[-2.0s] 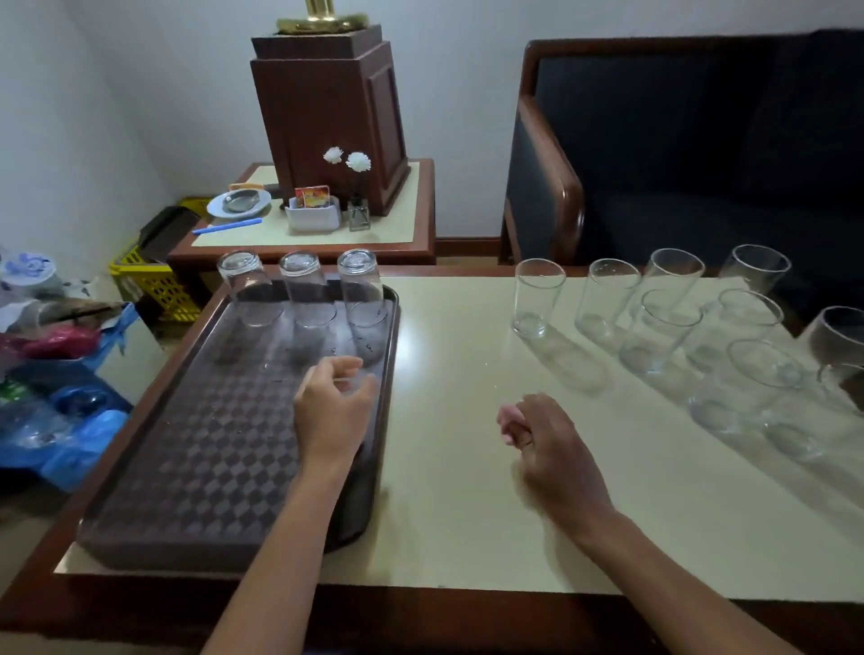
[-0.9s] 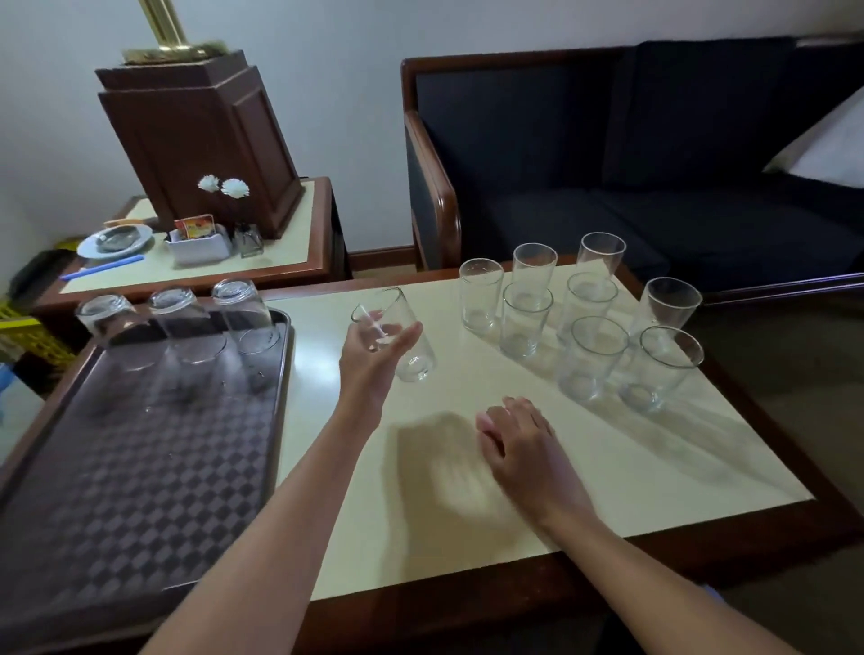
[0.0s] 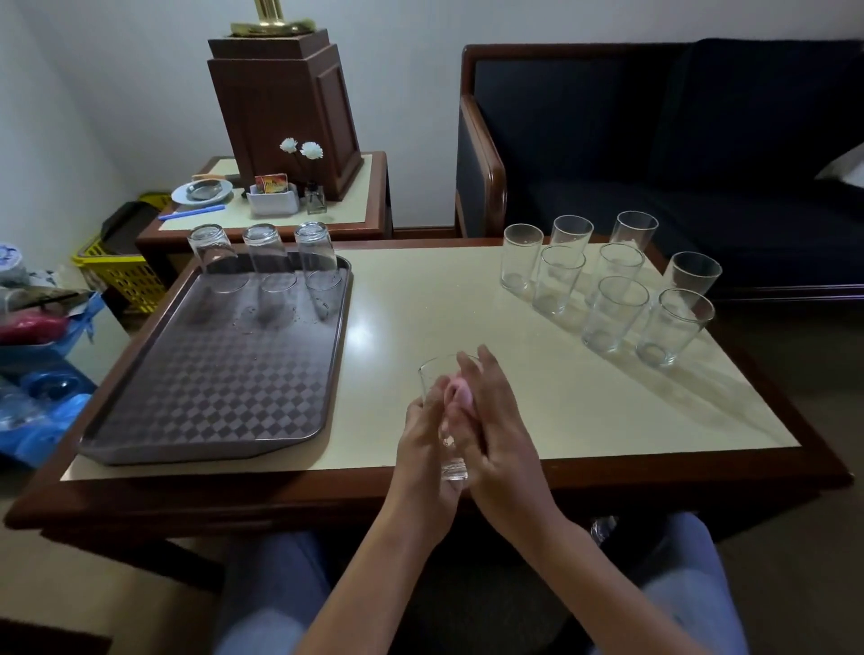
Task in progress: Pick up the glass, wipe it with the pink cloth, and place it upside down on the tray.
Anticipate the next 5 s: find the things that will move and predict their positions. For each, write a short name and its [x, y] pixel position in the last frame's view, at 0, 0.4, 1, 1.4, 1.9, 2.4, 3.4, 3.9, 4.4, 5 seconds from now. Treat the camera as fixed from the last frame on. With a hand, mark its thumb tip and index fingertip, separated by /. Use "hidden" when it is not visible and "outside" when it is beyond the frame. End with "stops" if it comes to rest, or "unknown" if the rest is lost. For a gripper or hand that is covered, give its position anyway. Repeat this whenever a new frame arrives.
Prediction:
pink cloth: [460, 393] [483, 378] [467, 390] [485, 361] [503, 367] [500, 378] [493, 399] [492, 385] [506, 379] [501, 408]
clear drinking glass: [445, 416] [451, 424] [443, 409] [453, 412] [462, 423] [463, 430] [462, 421] [456, 414] [453, 419] [462, 396]
left hand: [458, 385]/[466, 385] [453, 378]/[471, 378] [438, 370]/[461, 375] [464, 379]/[464, 380] [456, 394]/[466, 383] [490, 406]/[446, 383] [471, 390]/[455, 370] [444, 356]/[493, 378] [469, 380]/[467, 407] [484, 385]/[443, 361]
right hand: [441, 406]/[450, 347] [463, 387]/[459, 372] [455, 402]/[458, 358] [464, 368]/[464, 334] [483, 373]/[480, 348] [489, 383]/[477, 357] [473, 418]/[485, 365] [487, 384]/[469, 369] [499, 387]/[486, 375] [503, 395]/[478, 399]

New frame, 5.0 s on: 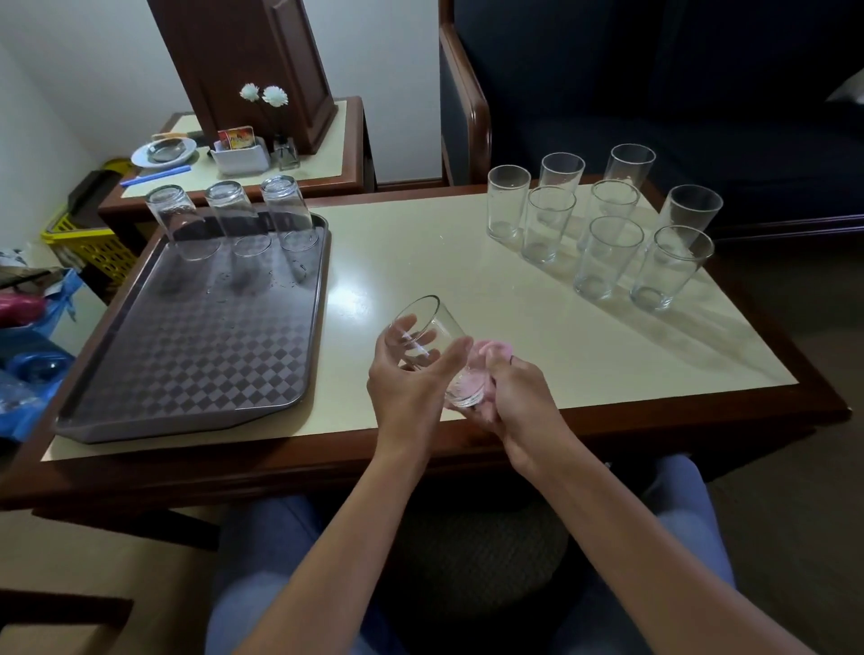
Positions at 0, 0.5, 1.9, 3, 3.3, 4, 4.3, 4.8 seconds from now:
pink cloth: [486, 362] [466, 333] [375, 310] [360, 297] [360, 296] [367, 295] [471, 331] [622, 345]
clear drinking glass: [439, 351] [454, 383] [213, 293] [154, 267] [152, 263] stops
left hand: [466, 338]/[422, 316] [489, 413]/[473, 339] [256, 305]/[224, 274] [186, 255]/[119, 208] [184, 271]/[114, 257] [200, 275]/[154, 279] [389, 315]/[383, 304] [606, 300]/[561, 259]
right hand: [488, 348]/[461, 354] [466, 335]/[446, 345] [374, 320]/[377, 304] [360, 308]/[362, 301] [361, 309]/[363, 300] [371, 301]/[365, 310] [472, 342]/[463, 342] [624, 353]/[626, 352]

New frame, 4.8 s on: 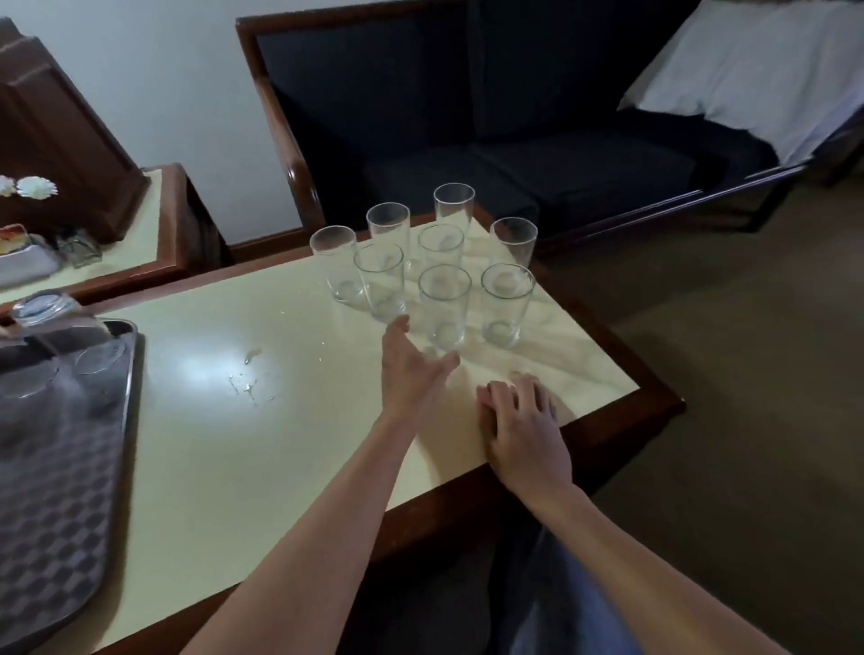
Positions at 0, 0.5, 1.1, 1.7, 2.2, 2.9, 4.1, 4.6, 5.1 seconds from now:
pink cloth: [483, 394] [490, 389] [415, 428] [234, 558] [265, 545] [295, 530] [265, 566] [283, 503] [310, 558]
clear drinking glass: [444, 305] [444, 306] [321, 492] [258, 588] [271, 611] [276, 577] [242, 564] [263, 562] [260, 553]
left hand: [457, 353]/[407, 316] [469, 325]/[435, 302] [351, 501]/[327, 457] [206, 537]/[270, 506] [221, 550]/[285, 509] [248, 525]/[266, 488] [242, 518]/[228, 483] [269, 513]/[275, 491] [241, 500]/[309, 516]
right hand: [485, 405]/[491, 399] [490, 409]/[489, 399] [410, 423]/[395, 441] [217, 571]/[195, 503] [239, 575]/[235, 501] [279, 529]/[265, 490] [245, 594]/[223, 540] [271, 512]/[241, 510] [304, 565]/[291, 523]

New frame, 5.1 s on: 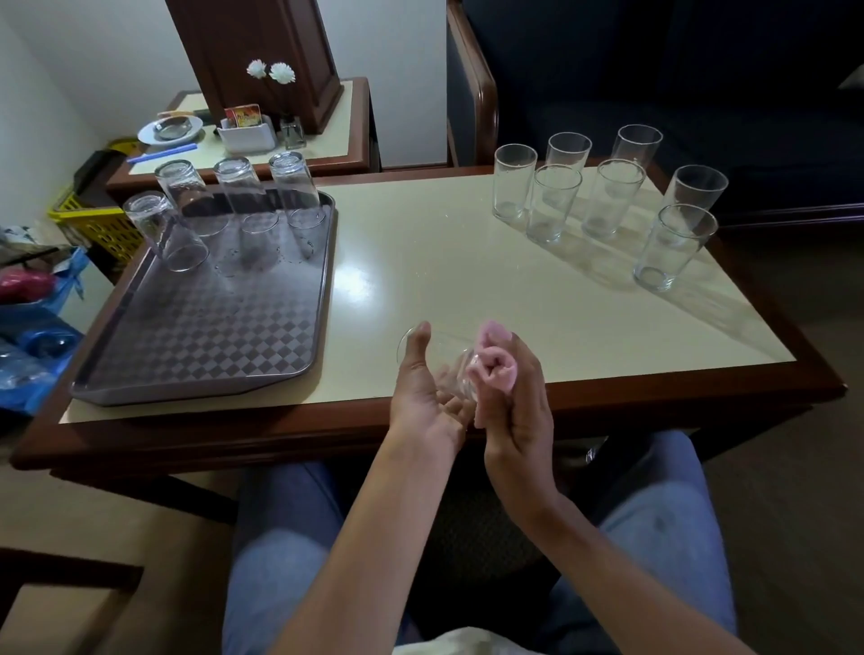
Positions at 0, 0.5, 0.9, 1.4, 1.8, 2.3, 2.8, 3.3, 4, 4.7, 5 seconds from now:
pink cloth: [491, 367] [501, 378] [464, 317] [448, 303] [408, 267] [371, 275] [372, 272] [372, 273] [502, 293] [599, 305] [596, 307]
clear drinking glass: [439, 365] [472, 356] [462, 390] [399, 385] [238, 304] [221, 226] [233, 227] stops
clear drinking glass: [552, 204] [552, 204] [552, 204] [552, 204] [552, 204] [552, 204] [552, 204] [552, 204] [552, 204] [549, 201] [533, 226]
left hand: [440, 318]/[477, 353] [507, 343]/[451, 308] [513, 394]/[470, 345] [424, 347]/[411, 345] [248, 274]/[257, 288] [244, 249]/[231, 218] [249, 250]/[237, 213] [242, 229]/[195, 192] [413, 247]/[408, 229] [571, 218]/[532, 201] [559, 239]/[526, 222]
right hand: [485, 371]/[483, 337] [503, 350]/[474, 359] [459, 319]/[448, 333] [460, 294]/[434, 292] [406, 272]/[397, 276] [373, 285]/[373, 278] [370, 284]/[376, 278] [369, 282]/[376, 281] [503, 299]/[496, 304] [593, 315]/[599, 302] [598, 317]/[599, 308]

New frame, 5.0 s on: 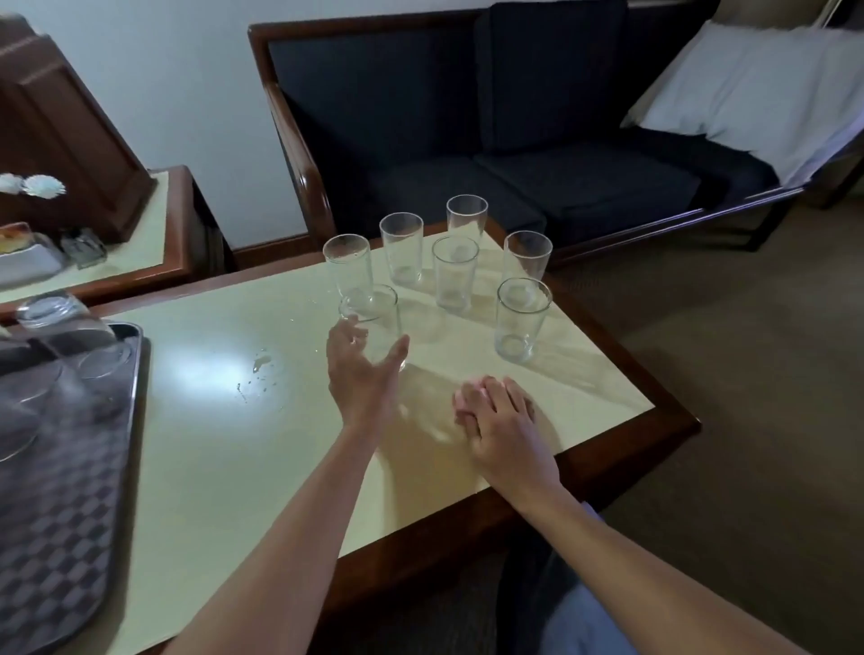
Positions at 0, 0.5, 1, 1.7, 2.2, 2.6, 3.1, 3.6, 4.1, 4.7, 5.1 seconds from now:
pink cloth: [464, 397] [293, 511] [185, 549] [230, 557] [269, 505] [281, 530] [288, 567] [279, 546] [326, 544] [174, 588] [233, 496]
clear drinking glass: [374, 328] [267, 560] [207, 606] [213, 567] [236, 594] [254, 578] [232, 555] [236, 552] [242, 577] [228, 621] [201, 596]
left hand: [406, 336]/[366, 324] [279, 561]/[276, 501] [132, 565]/[246, 499] [182, 538]/[201, 481] [235, 567]/[227, 499] [253, 539]/[220, 508] [227, 516]/[244, 506] [214, 502]/[279, 503] [270, 592]/[210, 512] [271, 632]/[248, 541] [189, 585]/[192, 546]
right hand: [468, 412]/[469, 395] [294, 509]/[261, 511] [163, 579]/[134, 518] [208, 599]/[194, 582] [254, 520]/[220, 503] [246, 582]/[248, 503] [278, 550]/[237, 570] [266, 560]/[236, 550] [319, 522]/[285, 538] [193, 596]/[130, 630] [255, 482]/[217, 519]

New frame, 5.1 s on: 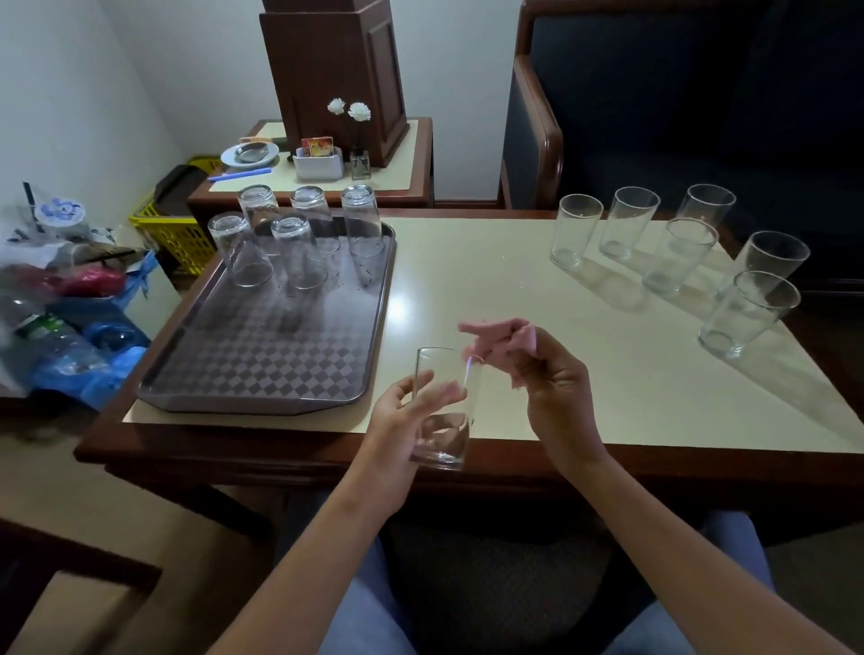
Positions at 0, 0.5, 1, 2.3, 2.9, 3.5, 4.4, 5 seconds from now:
pink cloth: [501, 343] [453, 325] [450, 322] [451, 319] [601, 342] [598, 340] [555, 330] [501, 330]
clear drinking glass: [443, 408] [351, 321] [342, 255] [354, 248] stops
clear drinking glass: [574, 230] [574, 230] [574, 230] [574, 230] [574, 230] [572, 228] [497, 348] [480, 376]
left hand: [467, 383]/[441, 375] [362, 302]/[355, 307] [345, 281]/[353, 250] [358, 266]/[334, 207] [509, 315]/[507, 289] [596, 241]/[560, 214] [496, 310]/[502, 330] [469, 326]/[512, 334]
right hand: [517, 340]/[487, 353] [453, 322]/[462, 332] [456, 327]/[459, 324] [454, 323]/[459, 325] [608, 344]/[604, 355] [602, 346]/[596, 343] [563, 326]/[546, 323] [481, 348]/[494, 291]

